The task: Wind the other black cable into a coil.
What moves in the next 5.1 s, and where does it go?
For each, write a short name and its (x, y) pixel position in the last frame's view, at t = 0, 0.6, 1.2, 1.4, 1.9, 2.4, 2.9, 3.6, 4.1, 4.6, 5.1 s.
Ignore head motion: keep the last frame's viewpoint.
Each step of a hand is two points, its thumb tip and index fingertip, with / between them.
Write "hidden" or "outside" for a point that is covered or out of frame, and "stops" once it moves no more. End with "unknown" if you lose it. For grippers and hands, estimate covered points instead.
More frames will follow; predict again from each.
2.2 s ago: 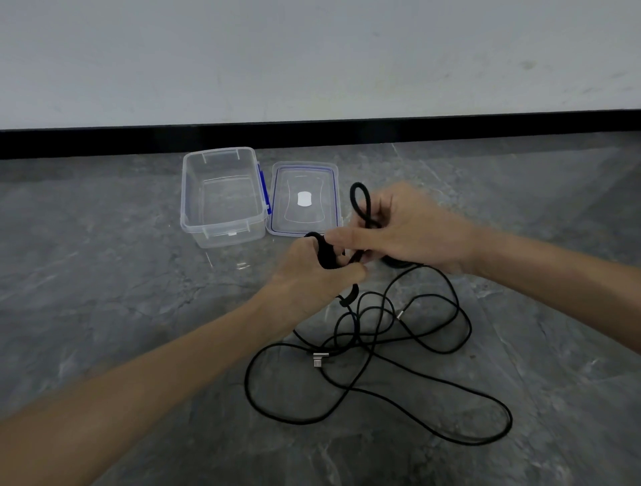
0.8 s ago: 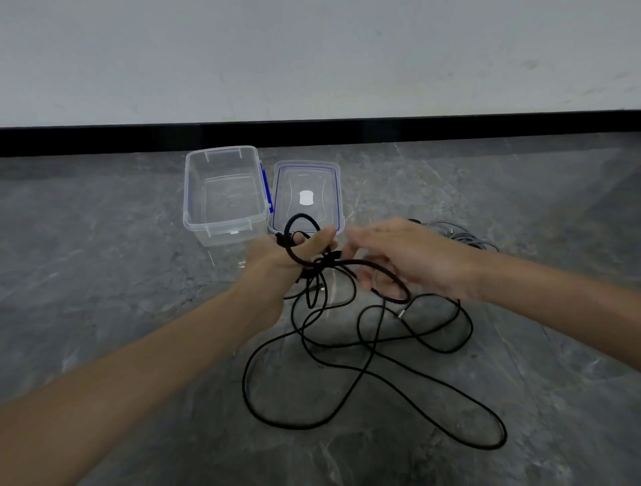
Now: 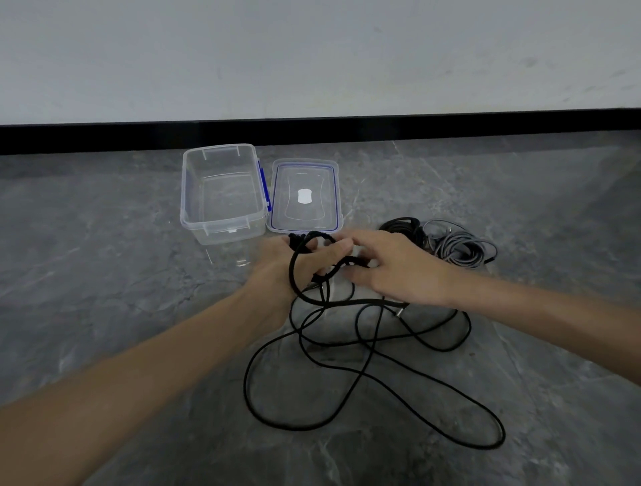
black USB cable with strap: (322, 273) (317, 254) (320, 250) (327, 234) (319, 246) (328, 240) (269, 216) (314, 245) (336, 233) (300, 263) (333, 281)
left hand: (348, 246)/(325, 257) (337, 252)/(329, 238) (317, 252)/(289, 249) (310, 251)/(280, 254) (300, 216)/(296, 236) (311, 210)/(311, 229) (260, 163)/(264, 178) (320, 189)/(327, 212) (332, 161)/(349, 184) (313, 208)/(326, 217) (355, 233)/(368, 283)
right hand: (341, 269)/(322, 250) (368, 239)/(354, 228) (415, 156)/(406, 170) (453, 140)/(444, 153) (397, 232)/(376, 228) (400, 255)/(370, 225) (398, 357)/(400, 349) (335, 280)/(328, 261) (325, 281)/(319, 321) (328, 306)/(321, 338) (361, 196)/(368, 224)

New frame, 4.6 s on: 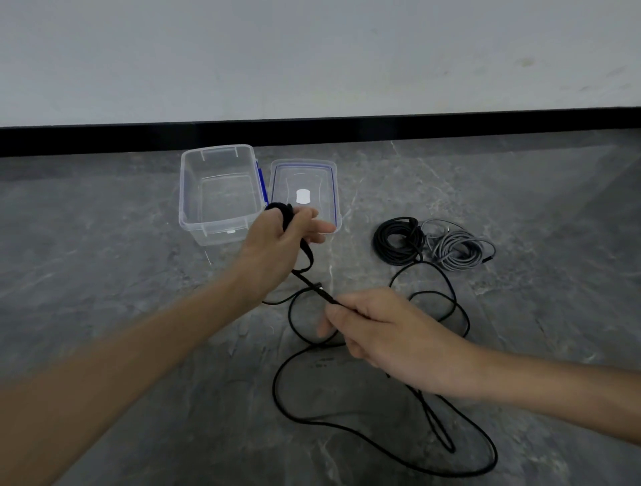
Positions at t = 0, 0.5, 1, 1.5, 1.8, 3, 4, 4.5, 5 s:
black USB cable with strap: (298, 263) (330, 281) (353, 241) (331, 232) (313, 233) (359, 287) (320, 228) (329, 258) (361, 277)
left hand: (311, 208)/(324, 217) (352, 232)/(366, 282) (375, 179)/(383, 210) (329, 177)/(350, 199) (311, 187)/(332, 205) (389, 243)/(392, 283) (320, 181)/(344, 198) (345, 215)/(360, 246) (361, 209)/(393, 291)
right hand: (326, 305)/(320, 337) (358, 195)/(366, 223) (337, 240)/(335, 266) (325, 288)/(320, 315) (314, 315)/(316, 360) (351, 217)/(354, 239) (322, 312)/(325, 342) (336, 267)/(356, 299) (353, 239)/(374, 242)

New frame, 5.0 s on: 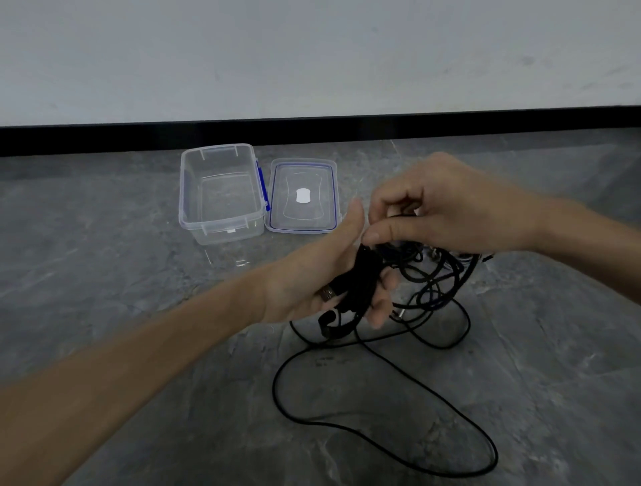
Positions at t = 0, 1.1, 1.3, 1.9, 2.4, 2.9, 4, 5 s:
black USB cable with strap: (361, 276) (347, 225) (321, 211) (298, 222) (276, 227) (293, 255) (322, 258) (314, 264)
left hand: (360, 208)/(393, 289) (343, 165)/(362, 188) (309, 156)/(332, 176) (288, 175)/(311, 198) (266, 183)/(286, 201) (296, 220)/(308, 242) (350, 256)/(330, 290) (336, 266)/(339, 298)
right hand: (352, 237)/(373, 240) (344, 300)/(338, 281) (328, 316)/(321, 304) (339, 324)/(325, 313) (322, 339)/(347, 352) (364, 279)/(363, 300) (435, 160)/(437, 184) (344, 277)/(345, 289)

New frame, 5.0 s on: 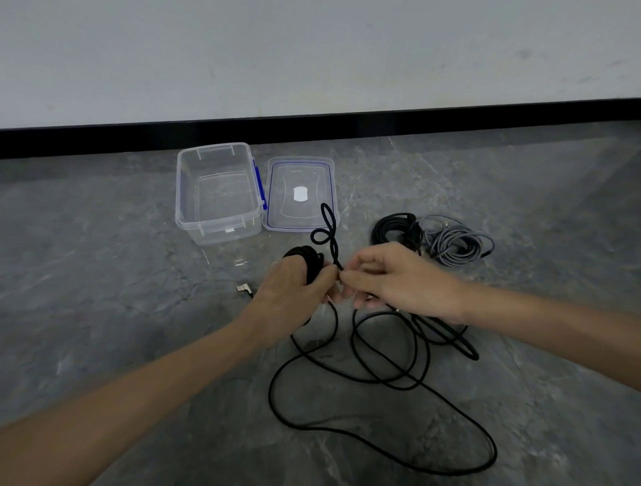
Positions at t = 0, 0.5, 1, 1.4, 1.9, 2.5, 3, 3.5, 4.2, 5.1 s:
black USB cable with strap: (311, 263) (319, 266) (311, 257) (300, 254) (297, 250) (290, 248) (302, 248) (305, 241) (319, 245) (293, 224)
left hand: (332, 264)/(335, 296) (365, 281)/(338, 290) (338, 264)/(344, 265) (335, 254)/(338, 265) (336, 259)/(336, 261) (325, 246)/(326, 246) (339, 249)/(337, 247) (341, 238)/(339, 233) (355, 247)/(350, 244) (334, 225)/(333, 220)
right hand: (340, 275)/(342, 287) (341, 260)/(336, 250) (357, 252)/(356, 247) (355, 247)/(368, 253) (376, 230)/(386, 253) (390, 302)/(396, 352) (346, 305)/(351, 315) (316, 308)/(322, 320) (346, 338)/(361, 337) (455, 349)/(473, 357)

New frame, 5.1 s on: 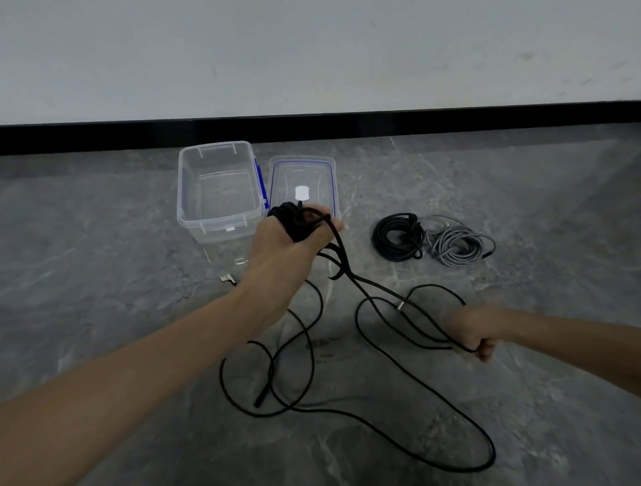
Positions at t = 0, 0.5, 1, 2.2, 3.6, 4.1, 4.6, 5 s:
black USB cable with strap: (295, 223) (300, 224) (298, 229) (288, 236) (383, 254) (354, 243) (312, 215) (312, 223)
left hand: (337, 224)/(336, 219) (326, 229)/(336, 234) (326, 230)/(340, 232) (331, 244)/(321, 244) (430, 261)/(436, 307) (377, 219)/(393, 217) (332, 185)/(334, 175) (335, 190)/(350, 177)
right hand: (456, 349)/(473, 357) (302, 268)/(327, 268) (320, 257)/(321, 274) (374, 255)/(358, 267) (364, 222)/(382, 248) (335, 281)/(332, 293) (333, 316)/(344, 336) (359, 297)/(350, 287)

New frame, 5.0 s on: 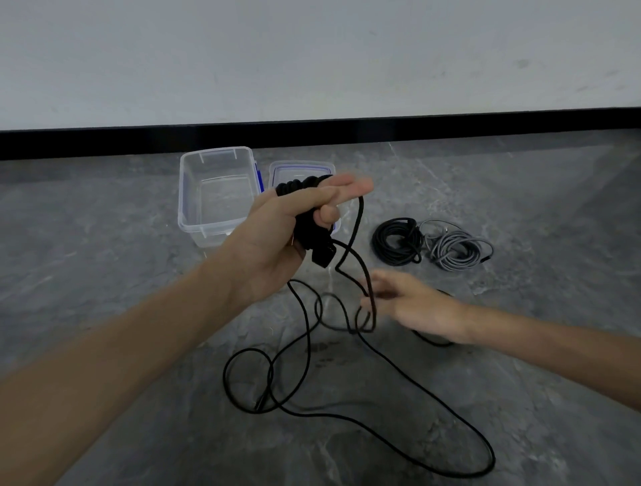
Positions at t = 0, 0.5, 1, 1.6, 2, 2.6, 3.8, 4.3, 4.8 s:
black USB cable with strap: (312, 228) (314, 234) (310, 235) (291, 218) (303, 225) (300, 242) (289, 220) (270, 205) (271, 189)
left hand: (335, 195)/(350, 183) (340, 205)/(355, 191) (340, 213)/(362, 203) (312, 185)/(327, 171) (319, 211)/(344, 189) (319, 210)/(340, 213) (307, 170)/(325, 179) (282, 149)/(298, 155) (280, 130)/(295, 134)
right hand: (359, 301)/(350, 291) (342, 245)/(339, 247) (377, 211)/(377, 235) (391, 286)/(410, 310) (361, 246)/(360, 267) (415, 192)/(417, 206) (386, 286)/(373, 248) (407, 349)/(392, 344) (431, 431)/(410, 404)

